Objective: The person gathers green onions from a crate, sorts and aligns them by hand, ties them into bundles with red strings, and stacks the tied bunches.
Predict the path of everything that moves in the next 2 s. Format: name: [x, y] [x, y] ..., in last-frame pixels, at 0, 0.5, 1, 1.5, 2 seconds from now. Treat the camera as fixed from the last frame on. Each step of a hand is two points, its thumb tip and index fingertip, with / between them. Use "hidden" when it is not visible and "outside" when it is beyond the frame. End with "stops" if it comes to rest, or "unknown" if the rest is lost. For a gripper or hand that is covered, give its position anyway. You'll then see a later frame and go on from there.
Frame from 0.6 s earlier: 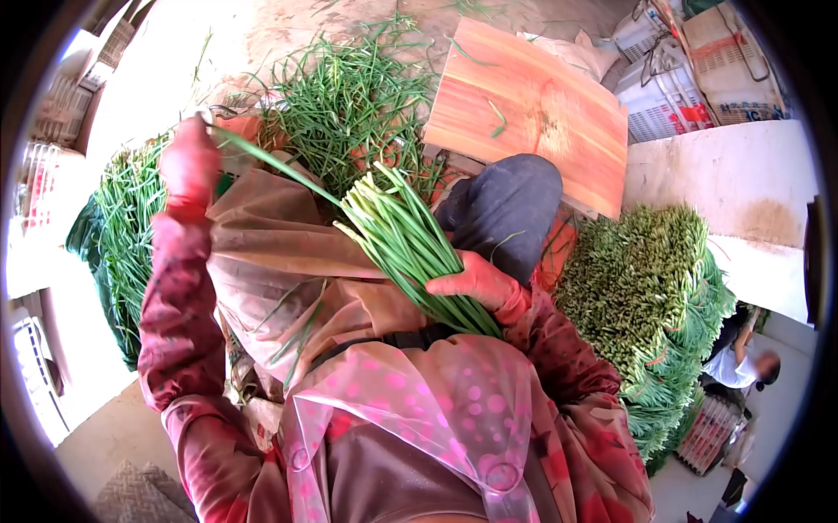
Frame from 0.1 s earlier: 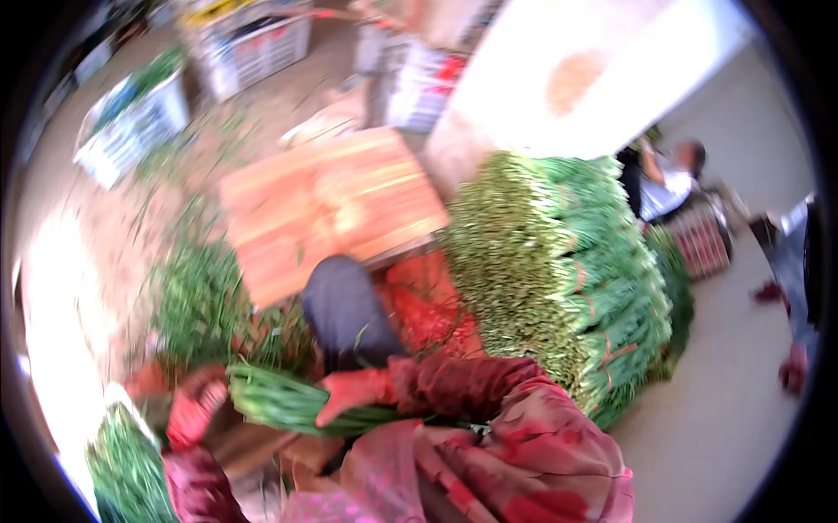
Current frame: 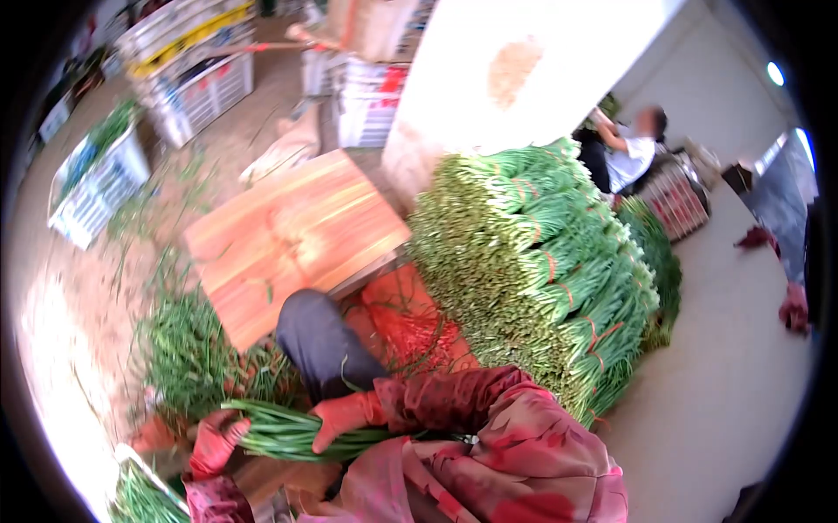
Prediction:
bunch of green onions: [299, 433] [320, 408] [346, 378] [352, 365] [362, 360]
left hand: [244, 425]/[240, 414] [271, 384]/[270, 384] [240, 380]/[235, 369] [306, 325]/[329, 309] [329, 315]/[338, 306]
right hand: [319, 454]/[301, 445] [341, 431]/[322, 421] [367, 402]/[343, 395] [365, 394]/[341, 392] [378, 390]/[353, 391]

